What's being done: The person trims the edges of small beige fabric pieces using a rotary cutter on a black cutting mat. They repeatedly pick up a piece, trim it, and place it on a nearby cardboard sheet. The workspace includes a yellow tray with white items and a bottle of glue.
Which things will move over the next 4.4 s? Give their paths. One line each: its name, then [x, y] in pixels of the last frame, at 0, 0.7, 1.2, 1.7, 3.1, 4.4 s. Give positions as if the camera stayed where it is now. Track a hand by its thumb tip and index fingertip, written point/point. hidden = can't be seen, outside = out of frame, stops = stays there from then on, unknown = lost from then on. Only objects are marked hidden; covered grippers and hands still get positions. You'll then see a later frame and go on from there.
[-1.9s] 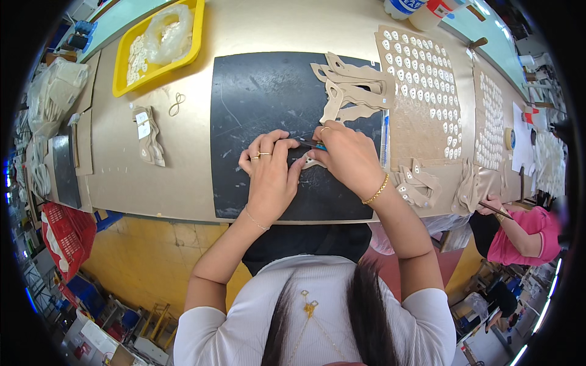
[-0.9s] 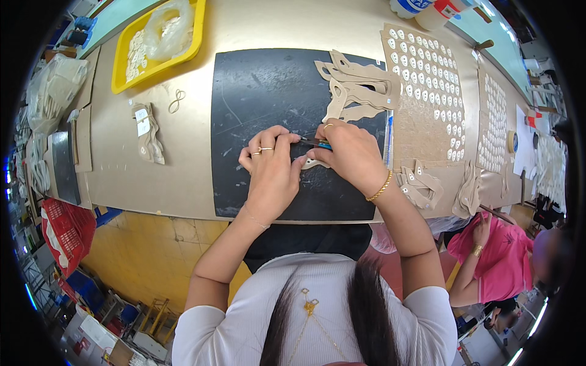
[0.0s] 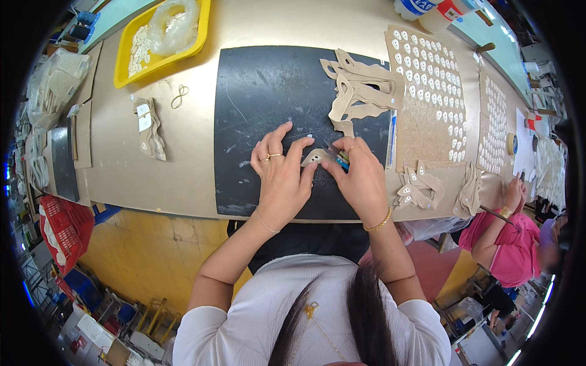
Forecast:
thread snips with blue handle: [340, 159] [342, 155] [354, 132] [371, 152] [435, 189] [452, 143]
wavy beige fabric strip: [346, 131] [334, 154] [343, 137] [356, 147] [406, 187] hidden
small white eyelet patch: hidden hidden hidden hidden [464, 164] [447, 139]
left hand: [311, 164]/[309, 141] [312, 165]/[308, 141] [295, 165]/[307, 143] [295, 170]/[313, 154] [283, 174]/[296, 153] [369, 195]/[385, 187]
right hand: [325, 163]/[336, 147] [330, 155]/[343, 139] [342, 137]/[354, 125] [355, 151]/[362, 142] [418, 190]/[416, 187] [452, 148]/[456, 146]

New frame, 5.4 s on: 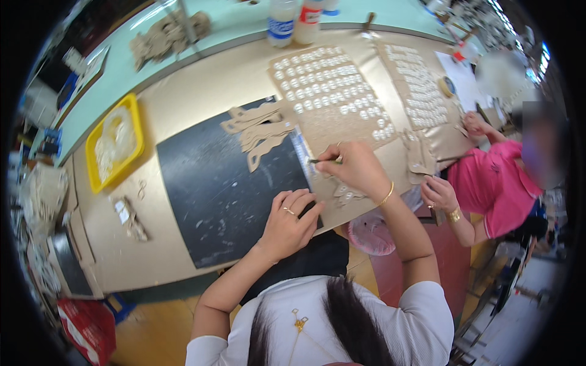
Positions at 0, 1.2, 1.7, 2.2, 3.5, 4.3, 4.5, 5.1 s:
thread snips with blue handle: [326, 161] [277, 121] [268, 165] [265, 184] stops
wavy beige fabric strip: hidden [271, 131] [264, 159] [274, 158] [280, 159] stops
small white eyelet patch: [310, 162] [248, 201] stops
left hand: [311, 218]/[320, 203] [244, 217]/[241, 204] [241, 226]/[238, 215] [247, 230]/[244, 216] [247, 226]/[247, 205] [253, 223]/[250, 206] stops
right hand: [319, 168]/[323, 161] [272, 128]/[277, 116] [251, 179]/[258, 174] [254, 197]/[267, 188] [256, 196]/[267, 187] stops

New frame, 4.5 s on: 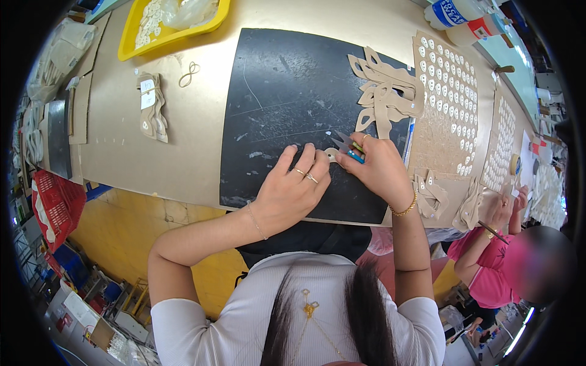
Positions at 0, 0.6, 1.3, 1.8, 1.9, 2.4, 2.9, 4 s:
thread snips with blue handle: [348, 147] [345, 147] [341, 144] [350, 178] [344, 180] [339, 177] [344, 184] [346, 193]
wavy beige fabric strip: [383, 134] [382, 134] [381, 132] [381, 138] [382, 147] [379, 149] stops
left hand: [314, 182]/[323, 162] [313, 181]/[324, 161] [301, 180]/[322, 157] [308, 173]/[321, 153] [306, 175]/[320, 154] [305, 176]/[315, 156] [302, 176]/[318, 154] [299, 183]/[320, 159]
right hand: [337, 156]/[351, 149] [335, 155]/[346, 146] [331, 154]/[346, 147] [352, 170]/[341, 149] [350, 173]/[336, 154] [346, 172]/[333, 150] [353, 178]/[333, 158] [355, 182]/[335, 161]

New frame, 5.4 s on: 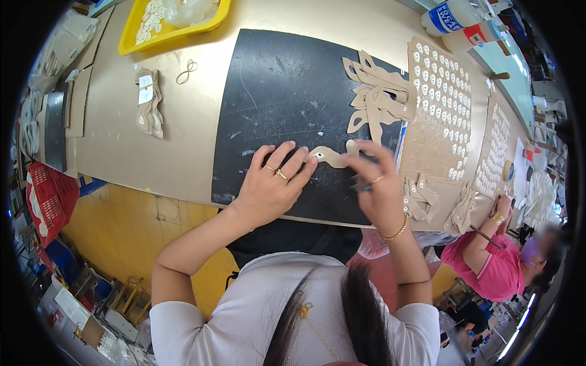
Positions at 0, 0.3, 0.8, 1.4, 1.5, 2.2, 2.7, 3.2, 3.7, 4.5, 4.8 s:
thread snips with blue handle: [361, 186] [380, 163] [383, 156] [374, 158] [373, 158] [405, 140] [440, 152] [389, 177] [404, 159] [423, 173] [426, 175]
wavy beige fabric strip: [366, 144] [367, 148] [368, 143] [360, 143] [360, 144] [378, 143] [406, 162] [371, 168] [380, 156] [381, 166] [373, 164]
left hand: [295, 180]/[313, 160] [292, 176]/[313, 155] [319, 162]/[325, 141] [353, 162]/[347, 158] [354, 163]/[349, 158] [379, 184]/[366, 183] [381, 204]/[372, 202] [363, 218]/[366, 211] [375, 190]/[367, 157] [342, 186]/[347, 100] [320, 184]/[308, 96]
right hand: [358, 173]/[346, 153] [370, 156]/[380, 141] [368, 151]/[382, 147] [360, 154]/[355, 151] [359, 152]/[354, 147] [392, 140]/[397, 120] [418, 139]/[418, 132] [379, 167]/[360, 165] [380, 166]/[381, 156] [403, 173]/[403, 170] [409, 171]/[406, 163]

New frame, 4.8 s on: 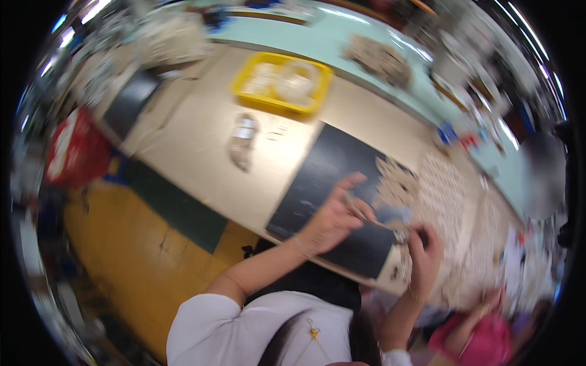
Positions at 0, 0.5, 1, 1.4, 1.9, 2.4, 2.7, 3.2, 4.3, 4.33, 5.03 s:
thread snips with blue handle: [423, 238] [460, 273] [456, 306] [455, 295] [458, 249] [446, 235] [447, 237] [450, 241] [443, 241] [443, 241] [355, 227]
wavy beige fabric strip: [389, 226] [446, 263] [447, 293] [451, 285] hidden hidden hidden hidden hidden hidden hidden
small white eyelet patch: hidden hidden hidden hidden [481, 243] [481, 243] [476, 234] [480, 230] [469, 231] [469, 230] [377, 208]
left hand: [358, 225]/[360, 176] [352, 230]/[362, 205] [349, 223]/[359, 211] [355, 230]/[364, 222] [376, 255]/[386, 250] [387, 263]/[399, 258] [386, 264]/[399, 258] [388, 263]/[403, 257] [387, 265]/[401, 262] [387, 265]/[401, 262] [333, 228]/[344, 217]
right hand: [411, 235]/[410, 230] [458, 263]/[458, 264] [457, 298]/[454, 301] [457, 288]/[462, 292] [454, 252]/[460, 248] [452, 238]/[450, 240] [447, 238]/[448, 238] [445, 241]/[447, 239] [444, 243]/[442, 244] [444, 243]/[442, 244] [352, 226]/[354, 226]

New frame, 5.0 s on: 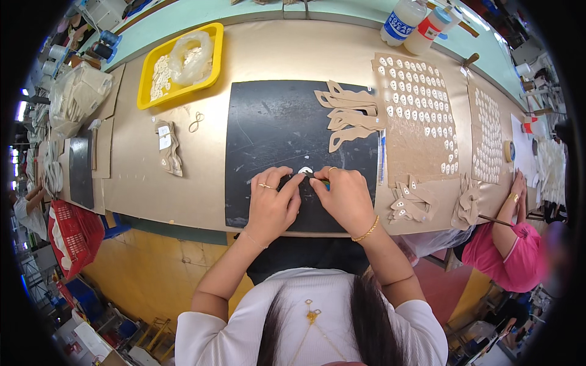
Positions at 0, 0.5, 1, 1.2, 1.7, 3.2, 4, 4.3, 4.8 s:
thread snips with blue handle: [319, 179] [339, 171] [312, 188] [311, 190] [378, 154] [324, 175] [322, 174] [324, 173] [324, 166]
wavy beige fabric strip: [353, 134] [353, 134] [353, 134] [353, 134] [353, 134] [333, 153] stops
small white eyelet patch: [306, 170] [320, 156] [301, 167] [303, 168] [303, 171] [291, 167] stops
left hand: [295, 191]/[299, 175] [297, 190]/[303, 176] [299, 180]/[295, 163] [301, 175]/[294, 156] [297, 175]/[291, 153] [287, 200]/[292, 185] [291, 201]/[300, 180] [295, 197]/[300, 181] [290, 201]/[302, 180]
right hand: [313, 181]/[318, 178] [344, 180]/[343, 165] [310, 194]/[317, 184] [308, 196]/[316, 184] [368, 151]/[368, 139] [311, 175]/[319, 175] [312, 177]/[321, 176] [314, 176]/[323, 175] [316, 173]/[323, 173]

